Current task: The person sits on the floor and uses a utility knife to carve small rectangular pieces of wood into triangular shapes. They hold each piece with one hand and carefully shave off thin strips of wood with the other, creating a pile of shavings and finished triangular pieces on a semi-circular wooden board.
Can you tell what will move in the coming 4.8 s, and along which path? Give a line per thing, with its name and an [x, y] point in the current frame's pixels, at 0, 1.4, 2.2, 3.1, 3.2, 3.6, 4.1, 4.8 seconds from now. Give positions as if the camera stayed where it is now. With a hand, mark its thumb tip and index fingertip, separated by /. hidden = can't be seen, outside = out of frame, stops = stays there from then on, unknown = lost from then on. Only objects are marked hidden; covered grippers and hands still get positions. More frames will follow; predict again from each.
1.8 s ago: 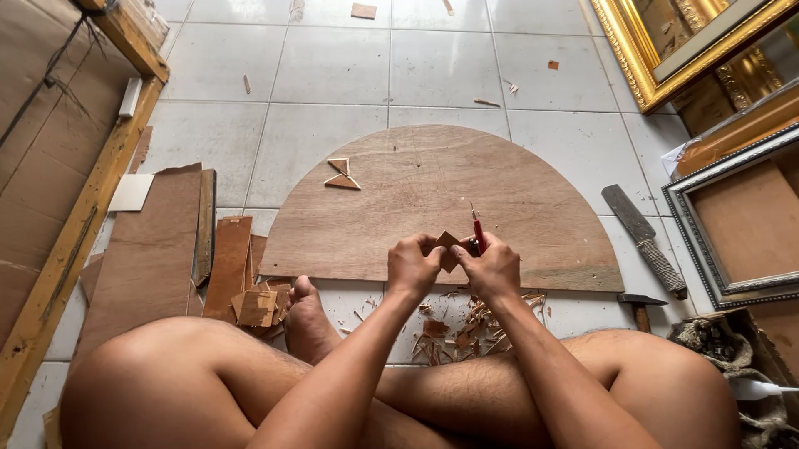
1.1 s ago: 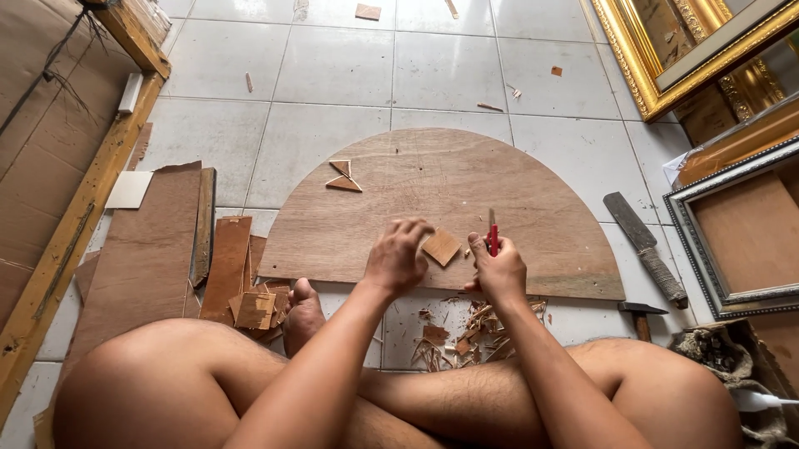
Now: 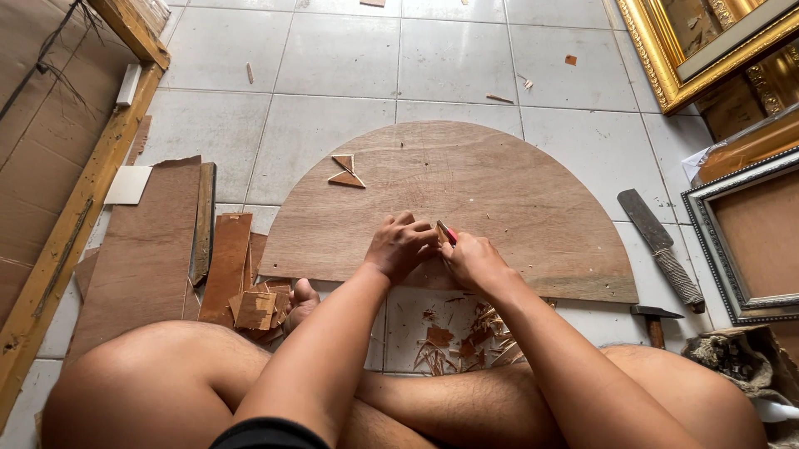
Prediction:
red utility knife: [448, 234] [481, 235] [493, 238] [481, 287] [481, 288] [477, 284] [477, 280] [471, 277]
small plywood piece: [436, 244] [454, 249] [462, 250] [449, 258] stops
left hand: [438, 248]/[430, 246] [453, 261]/[452, 255] [463, 258]/[458, 255] [440, 253]/[447, 266] stops
right hand: [439, 246]/[452, 253] [463, 257]/[465, 256] [466, 251]/[469, 248] [471, 286]/[488, 309] [472, 287]/[489, 310] [466, 278]/[483, 312] [465, 278]/[481, 308] [467, 279]/[484, 304]

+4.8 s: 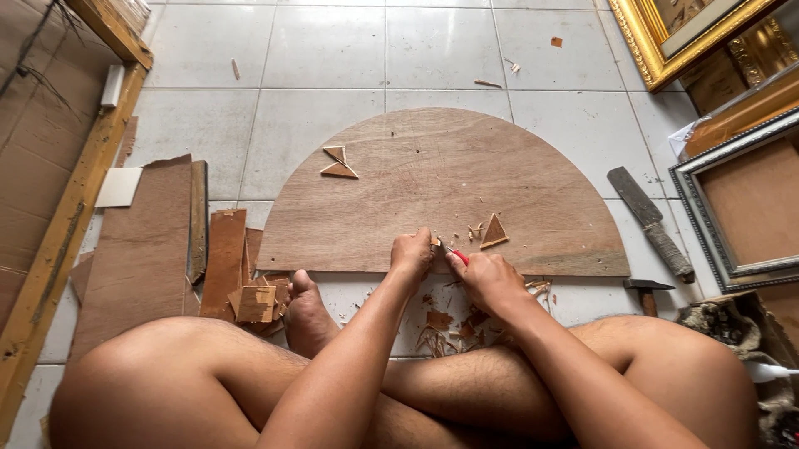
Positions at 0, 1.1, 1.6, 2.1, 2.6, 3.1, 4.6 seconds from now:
red utility knife: [457, 254] [458, 238] [472, 239] [461, 247] [459, 264] [454, 261] [454, 258]
small plywood piece: [434, 242] [437, 235] [414, 225] [417, 240] stops
left hand: [425, 236]/[433, 252] [433, 229]/[429, 245] [419, 229]/[411, 224] [415, 236]/[421, 244] stops
right hand: [453, 256]/[470, 280] [450, 237]/[462, 262] [450, 251]/[457, 248] [445, 253]/[454, 263] [444, 257]/[463, 283] [443, 259]/[462, 281] [439, 253]/[458, 282]

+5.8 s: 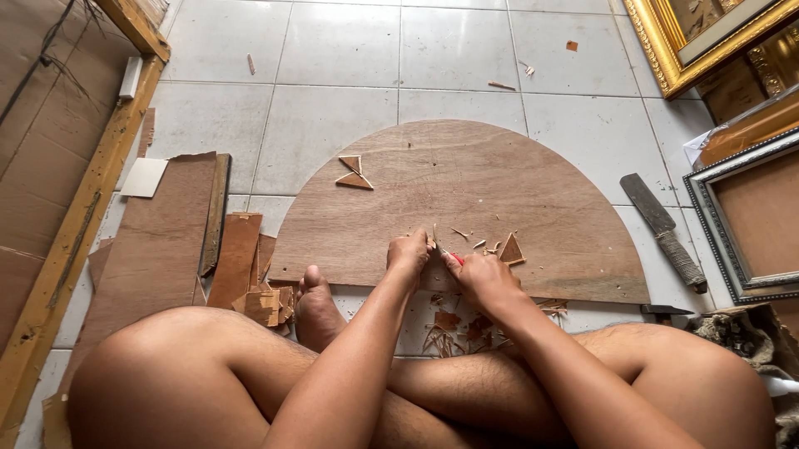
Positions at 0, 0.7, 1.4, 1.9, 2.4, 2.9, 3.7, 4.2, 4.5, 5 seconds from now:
red utility knife: [453, 258] [534, 252] [526, 252] [580, 253] [550, 245] [472, 256] [459, 290] stops
small plywood piece: [429, 243] [366, 185] [317, 177] stops
small plywood triangle: [511, 249] hidden hidden [541, 249] [515, 239] [442, 265] [425, 259] stops
left hand: [425, 241]/[431, 249] [367, 196]/[387, 212] [480, 281]/[461, 242] [478, 230]/[450, 198] [508, 344]/[504, 344] [442, 265]/[442, 279] [417, 257]/[416, 269] stops
right hand: [449, 257]/[465, 280] [502, 260]/[522, 260] [503, 280]/[512, 267] [555, 240]/[559, 249] [528, 241]/[533, 238] [450, 271]/[454, 264] [445, 288]/[460, 310] [447, 287]/[461, 307] stops

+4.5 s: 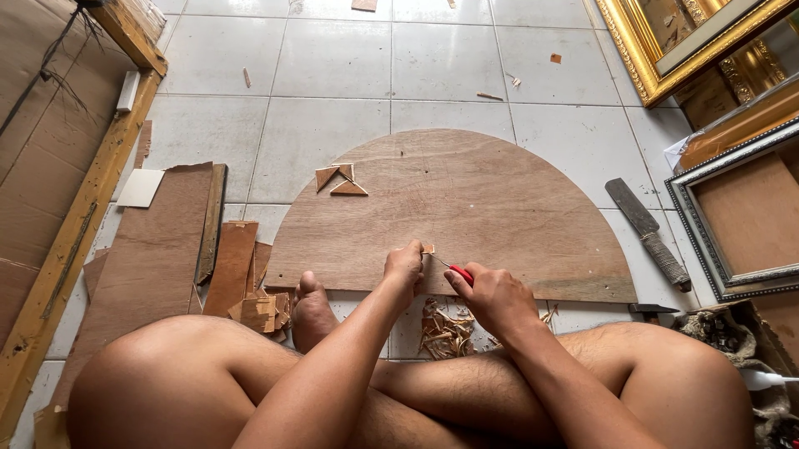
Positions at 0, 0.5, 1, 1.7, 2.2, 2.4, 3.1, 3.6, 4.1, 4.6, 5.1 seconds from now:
red utility knife: [459, 271] [460, 271] [459, 272] [453, 262] [457, 268] [456, 266] [454, 261] [451, 256] [474, 241] [462, 256] [464, 277]
small plywood triangle: [428, 249] [428, 249] [428, 250] [427, 251] [425, 250] [426, 250] [425, 252] [424, 248] [443, 235] [425, 260] [424, 258]
left hand: [419, 247]/[421, 260] [420, 249]/[422, 260] [418, 249]/[420, 261] [423, 250]/[425, 259] [418, 246]/[421, 257] [418, 247]/[422, 257] [420, 247]/[423, 256] [419, 241]/[414, 255] [446, 244]/[446, 245] [425, 256]/[427, 264] [416, 253]/[428, 262]
right hand: [451, 269]/[464, 288] [449, 271]/[466, 288] [450, 271]/[466, 289] [442, 258]/[462, 287] [445, 266]/[462, 293] [444, 263]/[460, 289] [441, 257]/[459, 284] [446, 253]/[460, 272] [444, 249]/[450, 255] [442, 265]/[450, 261] [447, 271]/[469, 304]

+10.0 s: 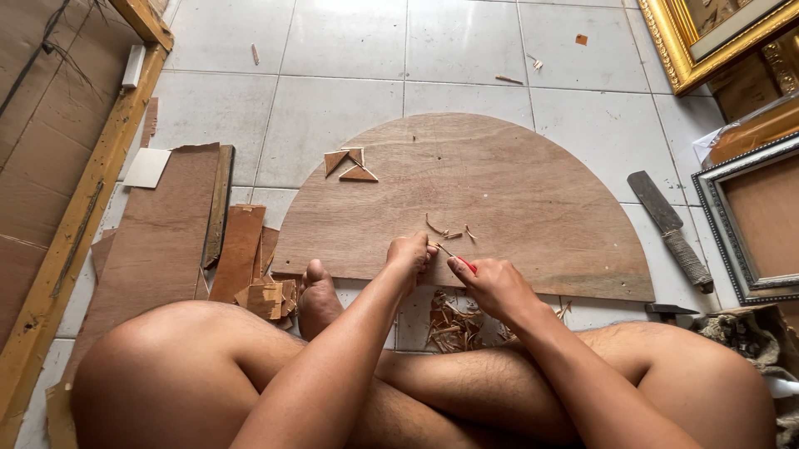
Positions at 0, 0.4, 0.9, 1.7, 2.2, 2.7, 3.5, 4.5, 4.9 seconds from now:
red utility knife: [463, 263] [464, 265] [467, 266] [484, 253] [505, 230] [538, 217] [336, 214] [357, 215] [372, 220]
small plywood triangle: [432, 244] [434, 246] [433, 245] [436, 241] [361, 159] [352, 156] stops
left hand: [425, 240]/[436, 249] [427, 242]/[437, 252] [426, 240]/[436, 250] [426, 237]/[438, 248] [379, 190]/[383, 205] [510, 334]/[520, 291] [291, 243]/[280, 247] [298, 288]/[310, 281] [299, 235]/[294, 226]
right hand: [451, 259]/[473, 295] [448, 259]/[468, 293] [452, 263]/[472, 298] [479, 265]/[481, 284] [494, 235]/[482, 244] [528, 218]/[511, 223] [313, 231]/[319, 232] [336, 219]/[341, 227] [345, 224]/[355, 228]

